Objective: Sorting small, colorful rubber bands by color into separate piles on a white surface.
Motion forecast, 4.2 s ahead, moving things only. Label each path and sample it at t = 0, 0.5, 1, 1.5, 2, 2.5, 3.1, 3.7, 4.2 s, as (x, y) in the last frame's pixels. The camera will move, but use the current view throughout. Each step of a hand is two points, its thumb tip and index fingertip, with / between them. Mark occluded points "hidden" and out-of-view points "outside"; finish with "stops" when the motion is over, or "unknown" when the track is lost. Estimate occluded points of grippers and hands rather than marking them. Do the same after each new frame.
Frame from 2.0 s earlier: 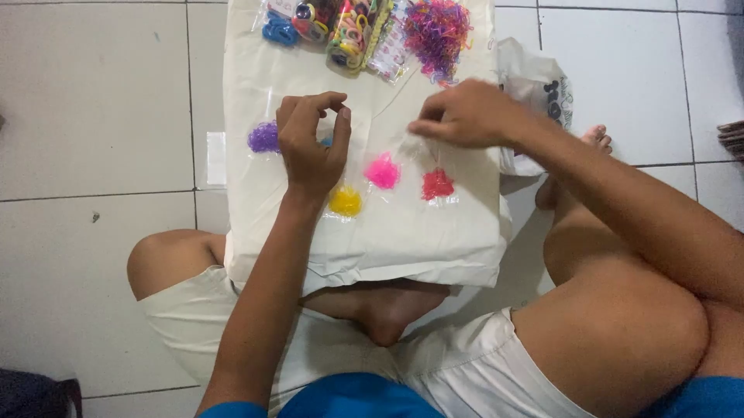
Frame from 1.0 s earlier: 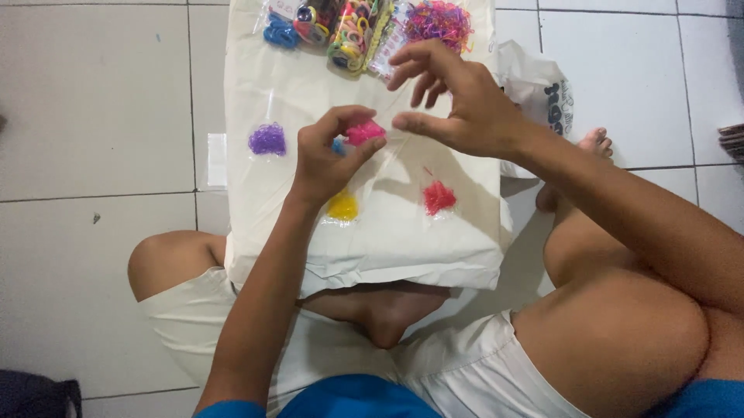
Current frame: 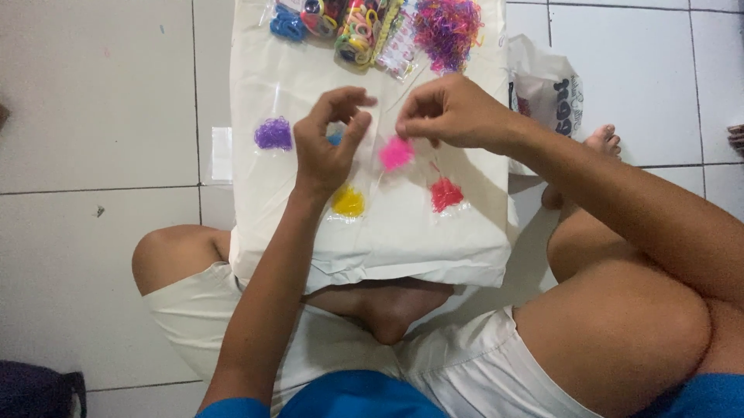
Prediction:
clear bag of pink rubber bands: (396, 153) (404, 183) stops
clear bag of red rubber bands: (446, 193) (446, 193) (439, 178) (446, 165) stops
clear bag of yellow rubber bands: (348, 202) (348, 202) (350, 194) (364, 193) stops
left hand: (368, 116)/(362, 92) (298, 125)/(294, 112) (366, 221)/(360, 195) (382, 173)/(371, 139) (390, 150)/(382, 136) (377, 145)/(376, 135) (375, 147)/(373, 139) (376, 149)/(374, 139) (390, 160)/(385, 129)
right hand: (403, 134)/(404, 135) (432, 172)/(437, 154) (442, 145)/(440, 138) (450, 79)/(454, 80) (471, 90)/(470, 77) (476, 82)/(472, 79) (476, 96)/(475, 85) (468, 90)/(474, 87) (475, 100)/(467, 95)

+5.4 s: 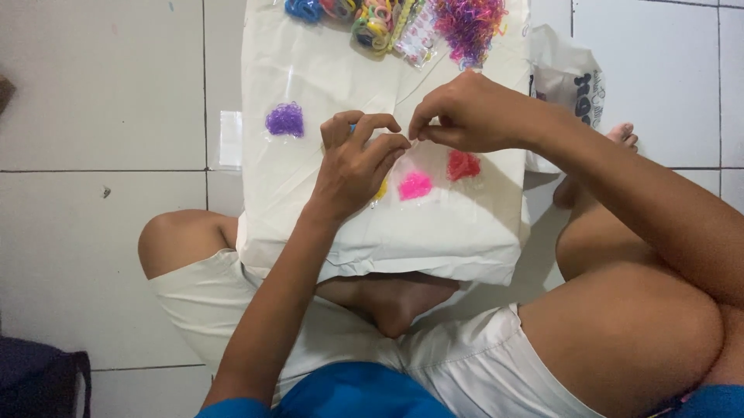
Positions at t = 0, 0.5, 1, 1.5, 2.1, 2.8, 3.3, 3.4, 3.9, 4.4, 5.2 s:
clear bag of pink rubber bands: (415, 183) (419, 164) (408, 159) (418, 173) stops
clear bag of purple rubber bands: (285, 120) (285, 120) (285, 120) (285, 120) (285, 120) (285, 120) (266, 122) (254, 124) (383, 149) (384, 150) (389, 156)
left hand: (402, 148)/(403, 147) (400, 149)/(400, 135) (390, 143)/(392, 121) (389, 148)/(394, 133) (390, 149)/(396, 138) (277, 119)/(267, 100) (282, 132)/(261, 119) (270, 130)/(248, 118) (399, 167)/(380, 132) (400, 168)/(379, 130) (404, 173)/(386, 133)
right hand: (432, 134)/(421, 139) (420, 134)/(415, 131) (502, 60)/(494, 59) (485, 87)/(482, 81) (478, 81)/(472, 82) (479, 76)/(476, 75) (471, 72)/(476, 73) (468, 72)/(475, 73) (428, 112)/(430, 108) (438, 103)/(440, 101) (436, 120)/(441, 115)

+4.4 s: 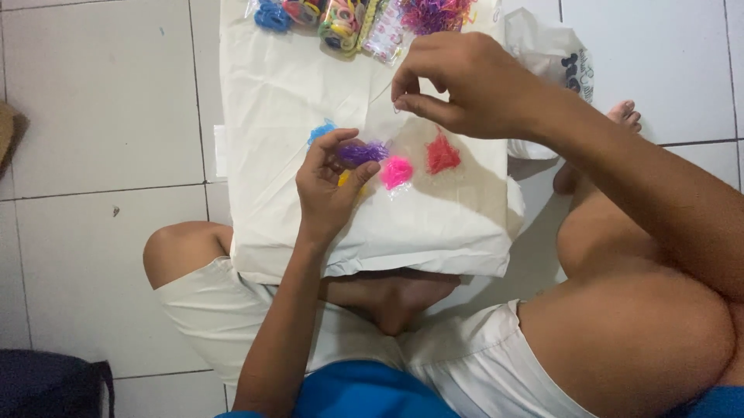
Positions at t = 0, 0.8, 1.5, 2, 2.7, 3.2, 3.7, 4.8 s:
clear bag of purple rubber bands: (362, 152) (366, 158) (342, 154) (274, 149) stops
small purple rubber band: (396, 109) (397, 124) hidden hidden hidden hidden hidden hidden
small red rubber band: hidden hidden hidden (443, 67) (457, 85) (457, 84) (457, 88) (451, 84)
left hand: (380, 169)/(356, 133) (384, 174)/(362, 135) (355, 169)/(335, 127) (291, 151)/(256, 117) (297, 150)/(257, 114) (417, 144)/(419, 113) (415, 127)/(419, 102) (439, 113)/(439, 112)
right hand: (407, 101)/(409, 99) (407, 118)/(410, 113) (449, 101)/(408, 98) (459, 72)/(459, 62) (468, 80)/(468, 71) (470, 91)/(460, 79) (472, 91)/(460, 82) (472, 85)/(461, 73)

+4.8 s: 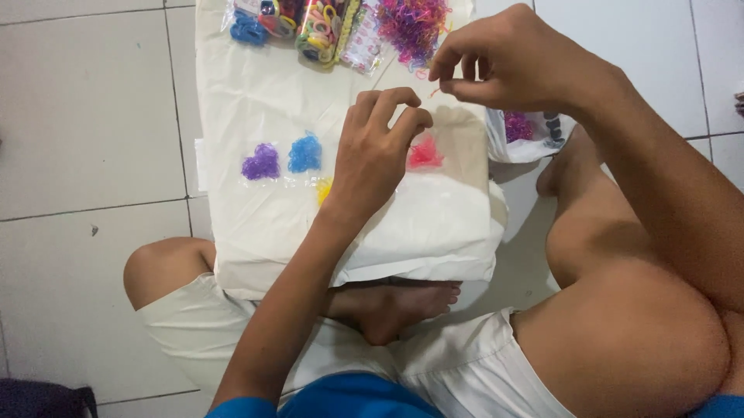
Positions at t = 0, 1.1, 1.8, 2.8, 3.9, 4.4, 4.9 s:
clear bag of pink rubber bands: (376, 191) (376, 191) (376, 191) (376, 191) (376, 191) (385, 176) (383, 192)
clear bag of red rubber bands: (424, 151) (426, 148) (426, 146) (424, 174) stops
small red rubber band: (434, 92) (436, 125) hidden hidden hidden hidden hidden
left hand: (422, 121)/(422, 121) (423, 130)/(424, 126) (420, 134)/(424, 110) (377, 110)/(373, 84) (356, 165)/(351, 146) (375, 162)/(377, 162) (390, 161)/(391, 163)
right hand: (455, 92)/(444, 80) (456, 123)/(452, 116) (453, 126)/(451, 130) (453, 100)/(445, 99) (435, 118)/(429, 114) (410, 150)/(399, 151) (414, 154)/(402, 159)

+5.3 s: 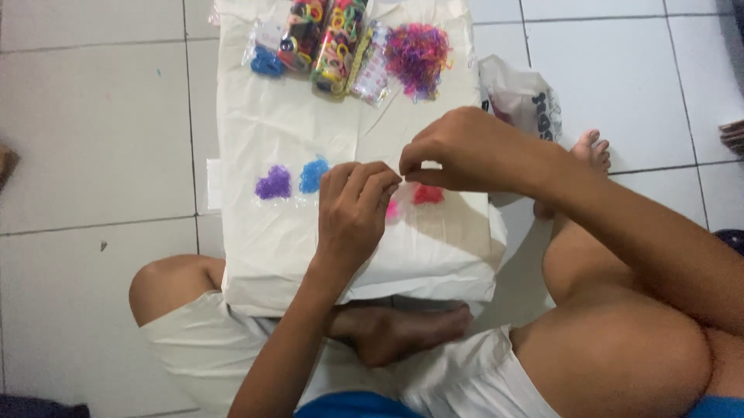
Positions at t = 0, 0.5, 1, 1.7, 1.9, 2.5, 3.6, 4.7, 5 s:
clear bag of pink rubber bands: (393, 207) (409, 189) (392, 201) stops
left hand: (396, 179)/(399, 180) (393, 169)/(396, 163) (383, 163)/(384, 150) (371, 164)/(375, 158) (372, 166)/(375, 160) (374, 166)/(376, 161) (380, 167)/(380, 164) (374, 167)/(375, 167) (377, 170)/(368, 146)
right hand: (416, 175)/(415, 174) (417, 172)/(415, 172) (433, 117)/(431, 94) (447, 97)/(443, 91) (443, 99)/(440, 87) (453, 109)/(443, 103) (443, 120)/(438, 113) (443, 125)/(443, 120) (439, 117)/(441, 113)

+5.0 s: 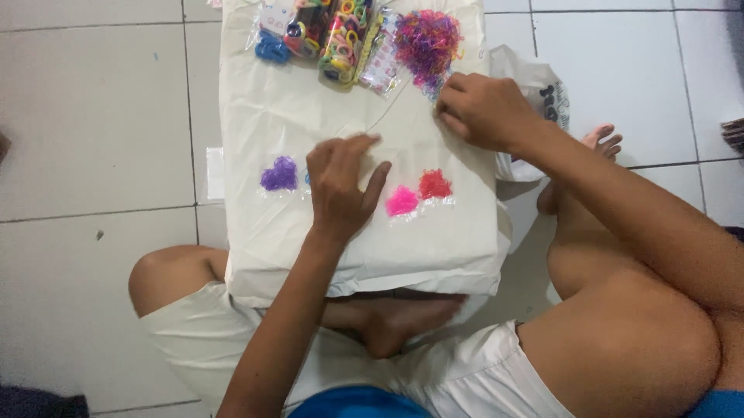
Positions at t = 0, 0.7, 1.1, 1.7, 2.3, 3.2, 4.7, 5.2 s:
clear bag of purple rubber bands: (279, 174) (277, 173) (256, 165) (379, 183) (358, 184) (276, 178) (271, 183) (271, 183)
clear bag of yellow rubber bands: hidden (351, 200) (351, 200) (351, 200) (351, 200) (351, 200) (351, 200) (363, 210)
left hand: (385, 165)/(377, 140) (288, 172)/(251, 149) (271, 165)/(249, 153) (392, 195)/(373, 164) (374, 193)/(347, 168) (287, 176)/(250, 146) (352, 176)/(337, 154) (360, 185)/(357, 182)
right hand: (447, 112)/(450, 108) (451, 113)/(451, 113) (450, 113)/(448, 107) (433, 125)/(430, 119) (457, 112)/(429, 113) (442, 107)/(454, 104) (438, 114)/(443, 112) (404, 121)/(408, 121)

